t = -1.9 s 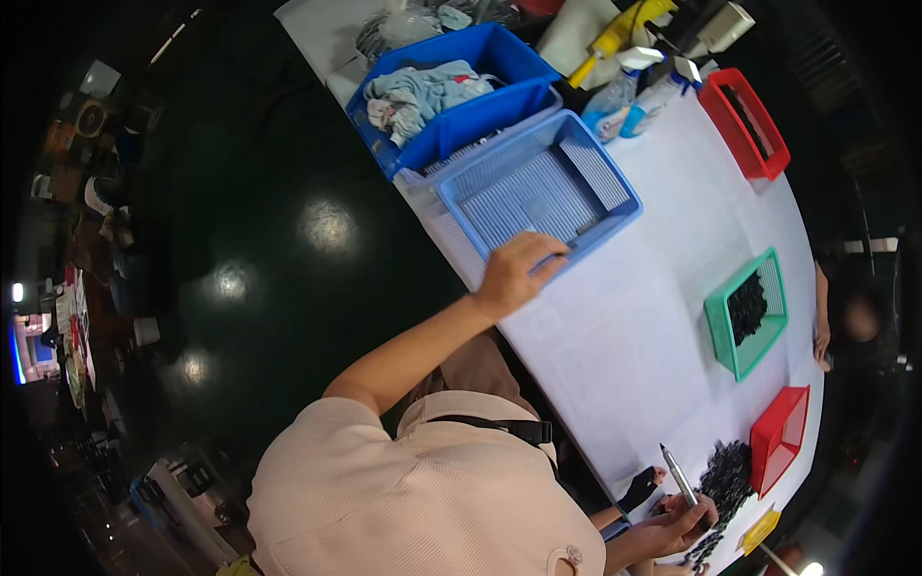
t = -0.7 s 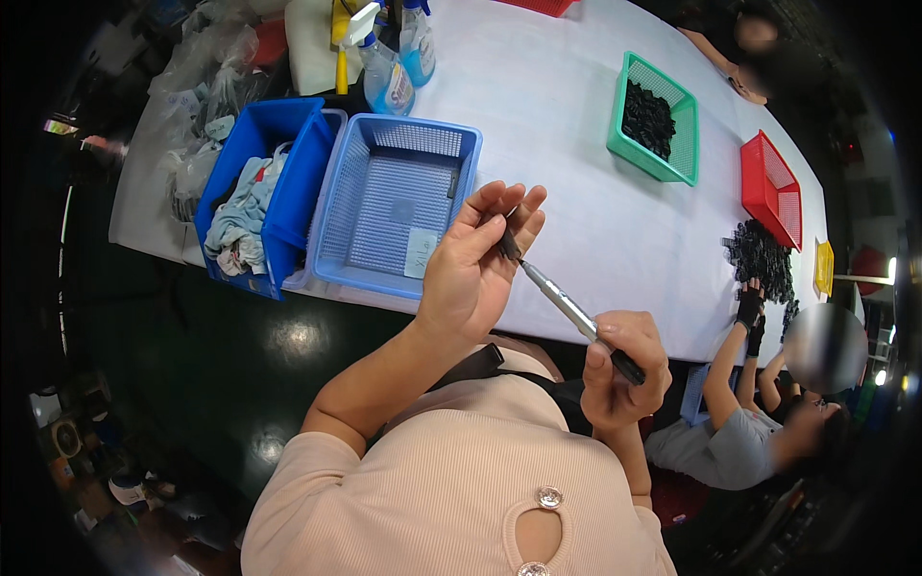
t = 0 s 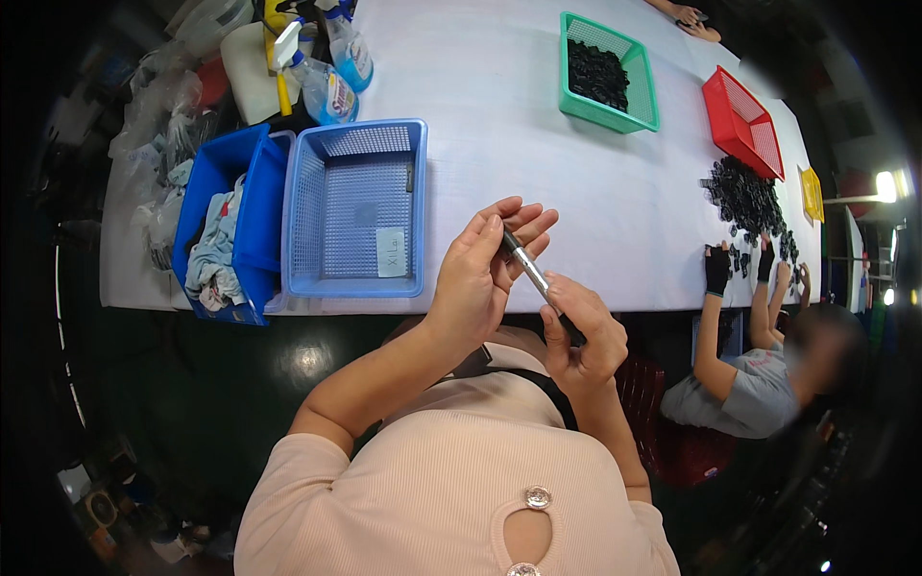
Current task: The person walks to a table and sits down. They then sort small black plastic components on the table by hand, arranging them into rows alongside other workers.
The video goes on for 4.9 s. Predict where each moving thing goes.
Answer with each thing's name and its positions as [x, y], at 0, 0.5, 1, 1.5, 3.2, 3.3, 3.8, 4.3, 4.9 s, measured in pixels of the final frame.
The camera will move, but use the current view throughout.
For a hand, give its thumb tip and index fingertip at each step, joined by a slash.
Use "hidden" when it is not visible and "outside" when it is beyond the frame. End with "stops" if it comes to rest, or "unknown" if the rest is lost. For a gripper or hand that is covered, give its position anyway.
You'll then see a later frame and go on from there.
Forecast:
silver and black marker pen: [542, 284] [591, 256] [459, 224] [223, 211] hidden hidden hidden hidden hidden
black marker cap: [510, 240] [571, 228] [419, 207] [217, 194] hidden hidden hidden hidden hidden
left hand: [496, 213]/[522, 203] [554, 209]/[550, 193] [441, 229]/[451, 214] [232, 225]/[231, 213] [688, 535]/[687, 537] [699, 541]/[698, 543] [741, 511]/[742, 513] [788, 462]/[790, 462] [807, 409]/[807, 407]
right hand: [541, 302]/[558, 289] [603, 275]/[608, 267] [486, 241]/[484, 225] [445, 310]/[439, 302] [558, 530]/[556, 529] [550, 533]/[548, 531] [668, 527]/[668, 527] [742, 475]/[741, 474] [789, 421]/[788, 422]

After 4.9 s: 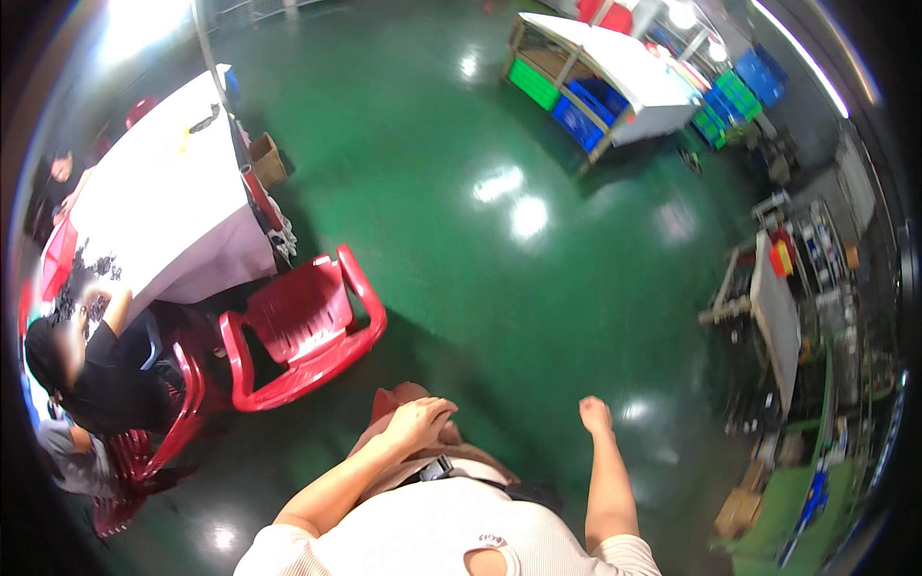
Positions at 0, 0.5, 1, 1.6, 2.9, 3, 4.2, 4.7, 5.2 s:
red plastic armchair: [303, 331] [303, 331] [303, 331] [303, 331] [303, 331] [303, 331] [335, 343] [342, 351] [326, 324]
left hand: [452, 416]/[455, 409] [469, 187]/[469, 184] [376, 212]/[374, 220] [352, 154]/[353, 161] [367, 213]/[363, 216] [326, 211]/[321, 214] [345, 324]/[354, 345] [383, 351]/[393, 371] [360, 284]/[368, 311]
right hand: [583, 409]/[583, 410] [515, 209]/[517, 217] [549, 151]/[546, 154] [377, 71]/[376, 74] [286, 143]/[284, 149] [274, 142]/[272, 148] [242, 158]/[248, 152] [332, 156]/[330, 158] [362, 125]/[362, 127]

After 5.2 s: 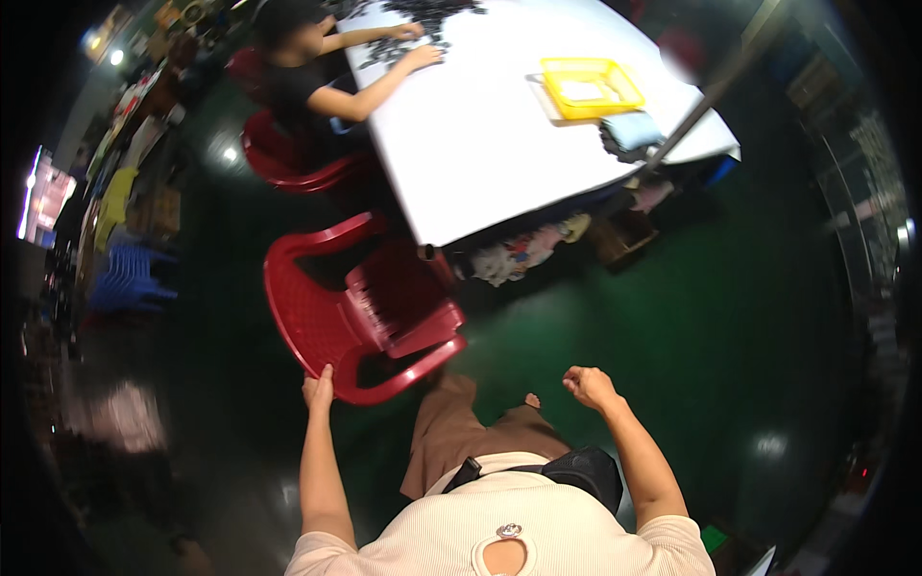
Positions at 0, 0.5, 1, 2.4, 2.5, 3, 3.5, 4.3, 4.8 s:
red plastic armchair: [360, 310] [392, 357] [494, 436] [825, 316] [826, 289] [774, 172] [719, 122] [723, 105] [723, 105]
left hand: [328, 365]/[315, 366] [350, 391]/[336, 391] [484, 477]/[462, 468] [737, 198]/[735, 180] [731, 178]/[730, 160] [705, 154]/[680, 139] [713, 159]/[686, 145] [718, 154]/[692, 140] [682, 344]/[671, 346]
right hand: [566, 383]/[568, 380] [643, 465]/[641, 463] [576, 451]/[567, 433] [858, 306]/[858, 303] [855, 279]/[856, 277] [792, 165]/[791, 158] [735, 96]/[732, 95] [749, 165]/[753, 159] [730, 210]/[726, 211]

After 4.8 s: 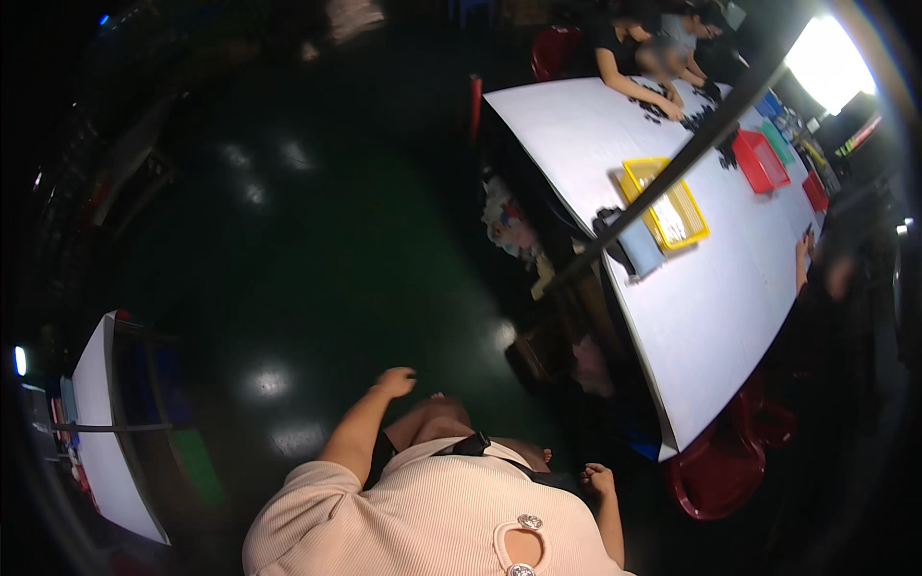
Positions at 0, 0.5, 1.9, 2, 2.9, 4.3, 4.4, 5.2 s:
left hand: [413, 383]/[413, 373] [283, 348]/[288, 352] [465, 70]/[467, 75] [484, 72]/[486, 77] [663, 126]/[663, 132] [648, 132]/[653, 135] [647, 138]/[659, 140] [626, 115]/[638, 115]
right hand: [587, 468]/[585, 465] [519, 284]/[516, 278] [456, 142]/[453, 150] [454, 130]/[447, 134] [592, 134]/[577, 136] [602, 128]/[587, 123] [603, 127]/[588, 125] [624, 122]/[629, 122]

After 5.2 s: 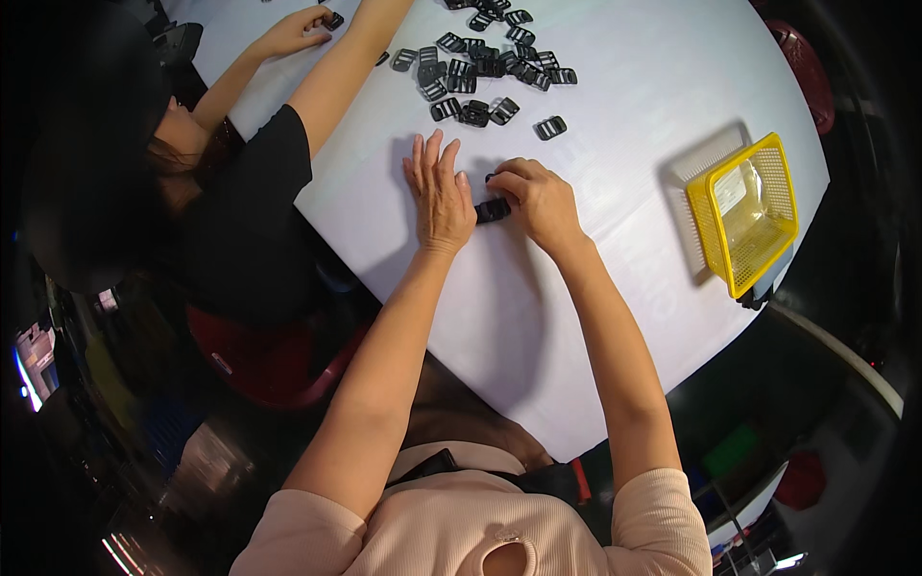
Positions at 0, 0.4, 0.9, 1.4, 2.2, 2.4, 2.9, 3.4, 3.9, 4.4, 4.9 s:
black plastic buckle: hidden [470, 199] [461, 197] [452, 208] stops
black plastic buckle: hidden [539, 216] [503, 211] stops
black plastic buckle: hidden [551, 206] [540, 212] [533, 212] stops
black plastic buckle: hidden [565, 243] [565, 243] [565, 243] [565, 243] [565, 243] [565, 243] [565, 243] [565, 243] [561, 244] [536, 240]
black plastic buckle: [486, 213] [486, 213] [486, 213] [486, 213] [486, 213] [486, 213] [486, 213] [483, 261] [436, 230] stops
black plastic buckle: [498, 209] [498, 209] [498, 209] [498, 209] [498, 209] [498, 209] [498, 209] [499, 266] [497, 250] stops
black plastic buckle: [550, 128] [550, 128] [550, 128] [555, 133] [538, 178] stops
black plastic buckle: hidden hidden hidden hidden [514, 112] [530, 140] [535, 144] stops
black plastic buckle: hidden hidden hidden hidden [478, 119] [485, 132] [483, 136] [493, 135] stops
black plastic buckle: hidden hidden hidden hidden hidden [466, 141] [456, 161] stops
left hand: [459, 177]/[453, 143] [446, 171]/[436, 140] [463, 208]/[462, 190] [473, 139]/[479, 117] [476, 132]/[473, 122] [455, 136]/[453, 134] [443, 206]/[447, 188] [473, 275]/[481, 249] [428, 244]/[418, 217] [418, 244]/[411, 218] [420, 244]/[415, 218]
right hand: [504, 190]/[500, 175] [560, 208]/[558, 201] [547, 222]/[544, 206] [563, 148]/[559, 124] [519, 116]/[519, 98] [534, 144]/[539, 123] [482, 138]/[482, 124] [497, 271]/[505, 251] [534, 266]/[543, 251] [561, 259]/[575, 240] [500, 253]/[543, 211]

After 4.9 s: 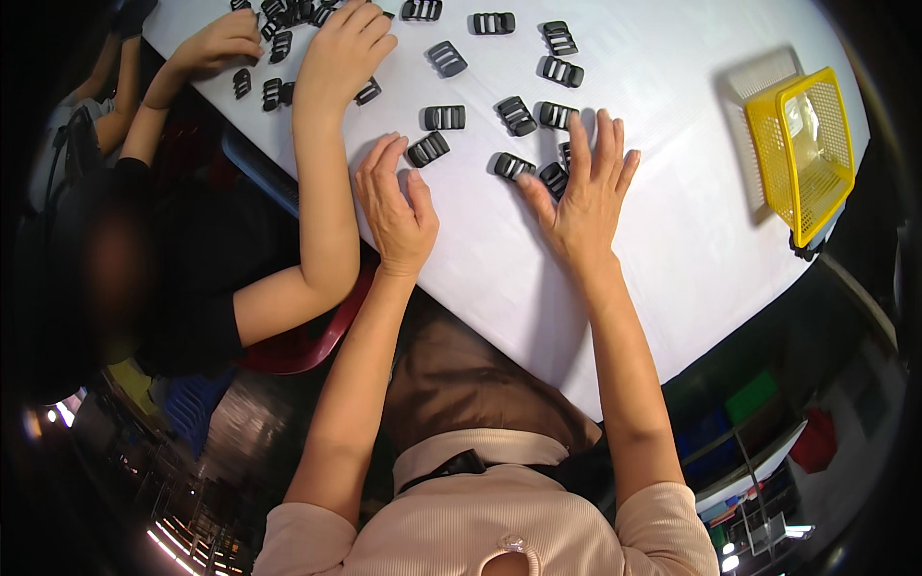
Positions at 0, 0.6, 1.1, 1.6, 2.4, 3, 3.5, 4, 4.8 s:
black plastic buckle: [553, 180] [514, 170] hidden hidden hidden hidden hidden hidden hidden
black plastic buckle: [513, 167] [448, 121] hidden hidden hidden hidden hidden hidden hidden
black plastic buckle: [558, 37] [503, 49] [490, 40] hidden hidden hidden hidden hidden hidden
handful of black plastic buckles: hidden [470, 103] [488, 101] [477, 102] [497, 89] hidden hidden hidden hidden
left hand: [412, 171]/[402, 139] [422, 172]/[401, 132] [483, 116]/[460, 69] [421, 110]/[428, 83] [418, 155]/[419, 134] [431, 175]/[436, 156] [428, 175]/[434, 156] [427, 161]/[433, 143] [431, 167]/[434, 147]
right hand: [519, 173]/[572, 116] [449, 139]/[438, 84] [471, 146]/[470, 55] [456, 122]/[449, 8] [488, 114]/[468, 90] unknown

